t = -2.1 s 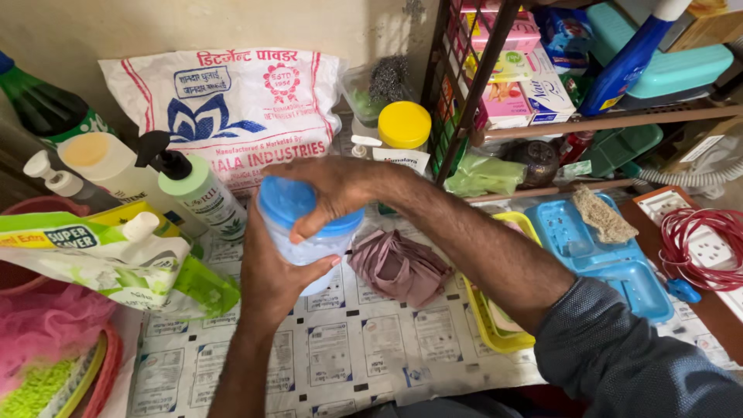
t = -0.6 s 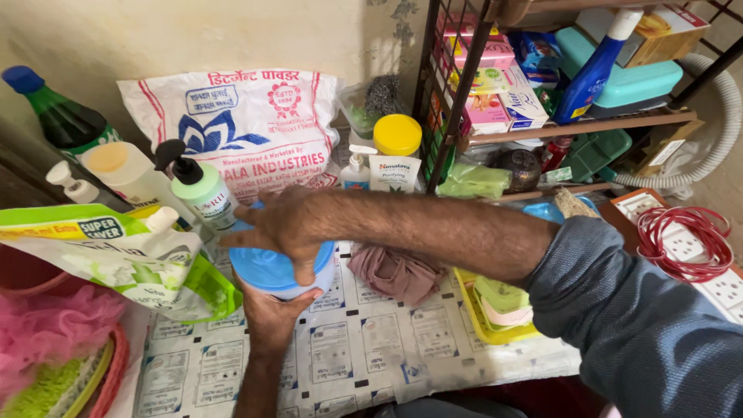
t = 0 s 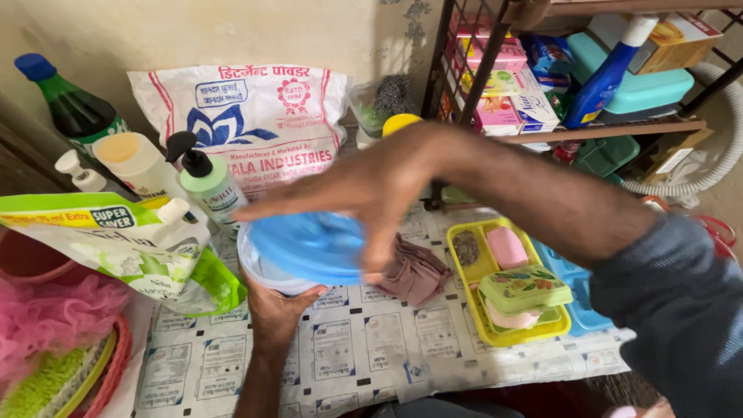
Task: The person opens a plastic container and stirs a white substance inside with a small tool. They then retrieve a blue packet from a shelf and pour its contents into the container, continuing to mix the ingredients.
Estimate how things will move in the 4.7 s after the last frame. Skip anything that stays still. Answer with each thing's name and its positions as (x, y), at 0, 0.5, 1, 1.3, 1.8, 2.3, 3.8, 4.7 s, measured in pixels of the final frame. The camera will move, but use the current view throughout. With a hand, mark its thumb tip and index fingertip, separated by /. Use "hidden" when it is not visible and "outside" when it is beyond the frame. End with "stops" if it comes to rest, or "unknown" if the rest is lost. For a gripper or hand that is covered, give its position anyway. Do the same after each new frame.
translucent plastic container: (286, 262) (296, 246) (296, 248) (296, 250) (292, 249) (291, 253) (293, 247) (297, 253)
round blue lid: (311, 245) (369, 340) stops
small pale yellow scoop: hidden (303, 239) (303, 239) (303, 239) hidden hidden (255, 259) hidden
left hand: (326, 289)/(258, 242) (332, 292)/(260, 246) (332, 294)/(259, 247) (332, 294)/(259, 247) (330, 292)/(266, 245) (331, 294)/(276, 248) (329, 293)/(259, 244) (331, 295)/(260, 245)
right hand: (390, 284)/(254, 226) (399, 301)/(343, 285) (391, 287)/(375, 252) (349, 233)/(341, 212) (293, 242)/(297, 232) (299, 235)/(294, 225) (280, 263)/(286, 257) (318, 237)/(320, 235)

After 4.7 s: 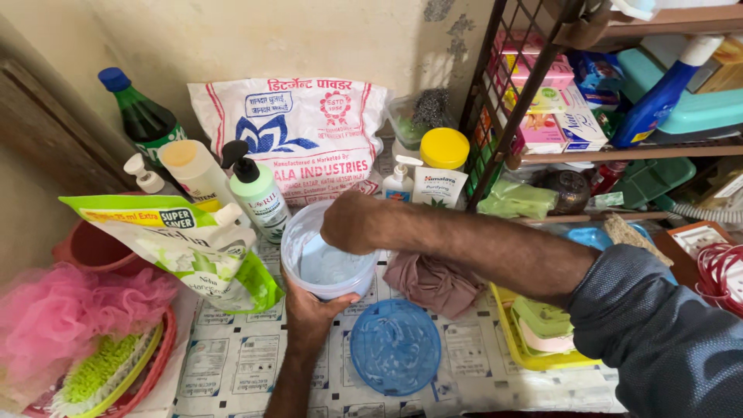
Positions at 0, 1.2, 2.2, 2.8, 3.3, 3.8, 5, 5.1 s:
small pale yellow scoop: hidden hidden (328, 255) (314, 232) (311, 240) hidden hidden (311, 265)
right hand: (350, 239)/(351, 237) (336, 240)/(340, 232) (339, 247)/(339, 244) (345, 234)/(331, 228) (334, 238)/(334, 233) (327, 230)/(333, 226) (336, 265)/(326, 265) (325, 257)/(315, 257)

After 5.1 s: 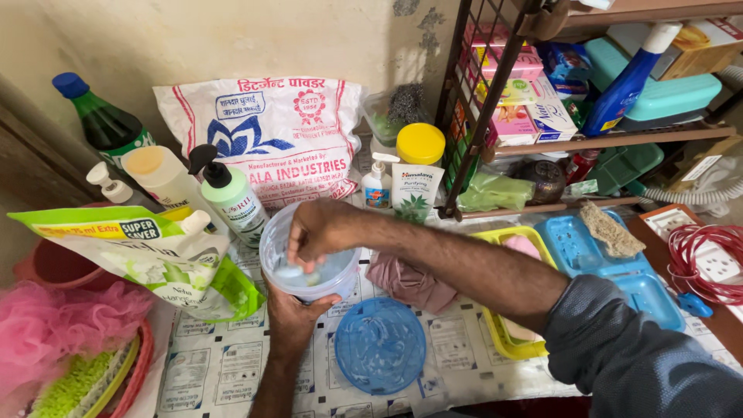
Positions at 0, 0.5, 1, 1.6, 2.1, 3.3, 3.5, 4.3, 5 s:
small pale yellow scoop: (290, 271) (292, 242) (291, 236) (303, 248) (303, 270) (297, 256) (296, 254) (300, 254) hidden
right hand: (304, 262)/(294, 263) (322, 247)/(303, 240) (331, 249)/(314, 237) (313, 234)/(309, 233) (315, 263)/(302, 261) (309, 274)/(310, 266) (306, 250)/(304, 248) (311, 248)/(316, 242) (314, 230)/(322, 226)

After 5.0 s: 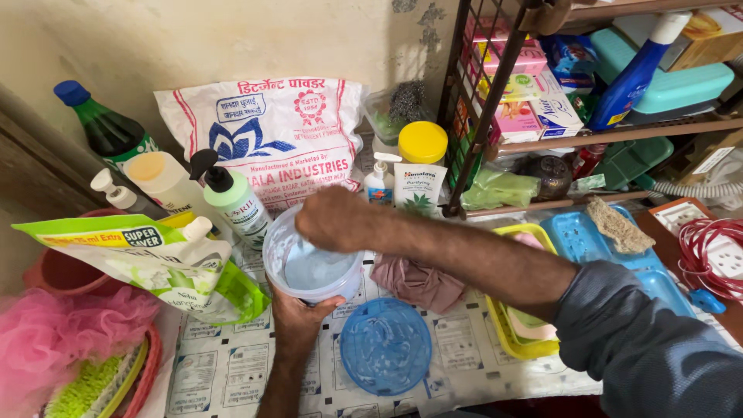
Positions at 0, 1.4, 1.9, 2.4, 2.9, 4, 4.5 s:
right hand: (316, 233)/(324, 229) (317, 238)/(324, 230) (319, 242)/(321, 233) (337, 253)/(339, 250) (297, 246)/(292, 249) (315, 236)/(311, 239) (348, 268)/(340, 268)

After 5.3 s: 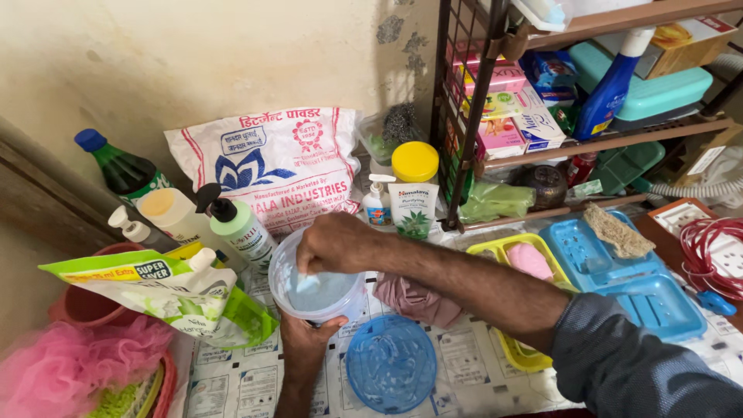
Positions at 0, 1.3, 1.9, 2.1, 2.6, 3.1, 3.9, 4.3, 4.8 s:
small pale yellow scoop: (306, 282) hidden (294, 258) (294, 255) (297, 244) (319, 260) (328, 266) stops
right hand: (312, 271)/(304, 271) (323, 295)/(319, 296) (321, 256)/(304, 252) (334, 264)/(310, 255) (330, 245)/(309, 241) (332, 244)/(337, 234) (324, 250)/(329, 241) stops

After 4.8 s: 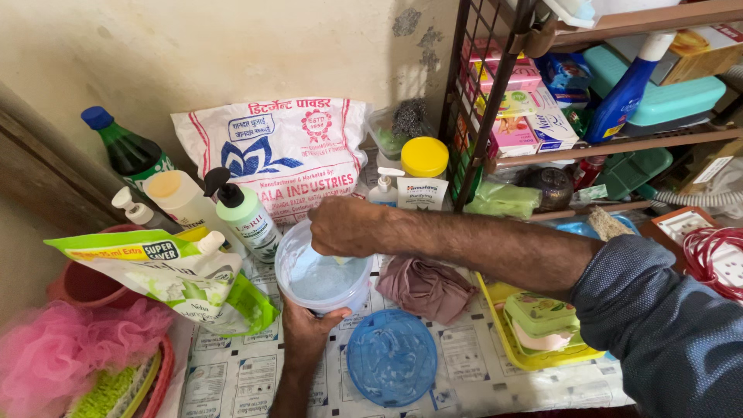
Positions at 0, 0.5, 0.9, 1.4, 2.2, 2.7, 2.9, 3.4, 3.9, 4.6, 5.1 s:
small pale yellow scoop: (341, 259) (328, 247) (301, 266) (311, 287) (302, 279) (308, 283) (322, 268) (330, 262) (339, 251) (335, 251) (347, 236)
left hand: (352, 311)/(299, 264) (356, 311)/(298, 264) (353, 310)/(299, 265) (354, 311)/(303, 267) (355, 310)/(307, 269) (349, 311)/(314, 273) (350, 311)/(310, 269) (353, 311)/(306, 269) (353, 310)/(301, 267) stops
right hand: (337, 240)/(341, 232) (333, 234)/(339, 232) (317, 245)/(317, 241) (329, 287)/(308, 287) (313, 278)/(296, 274) (318, 285)/(301, 279) (334, 267)/(326, 263) (365, 266)/(349, 261) (378, 258)/(363, 251) (385, 267)/(367, 256) (390, 237)/(380, 233)

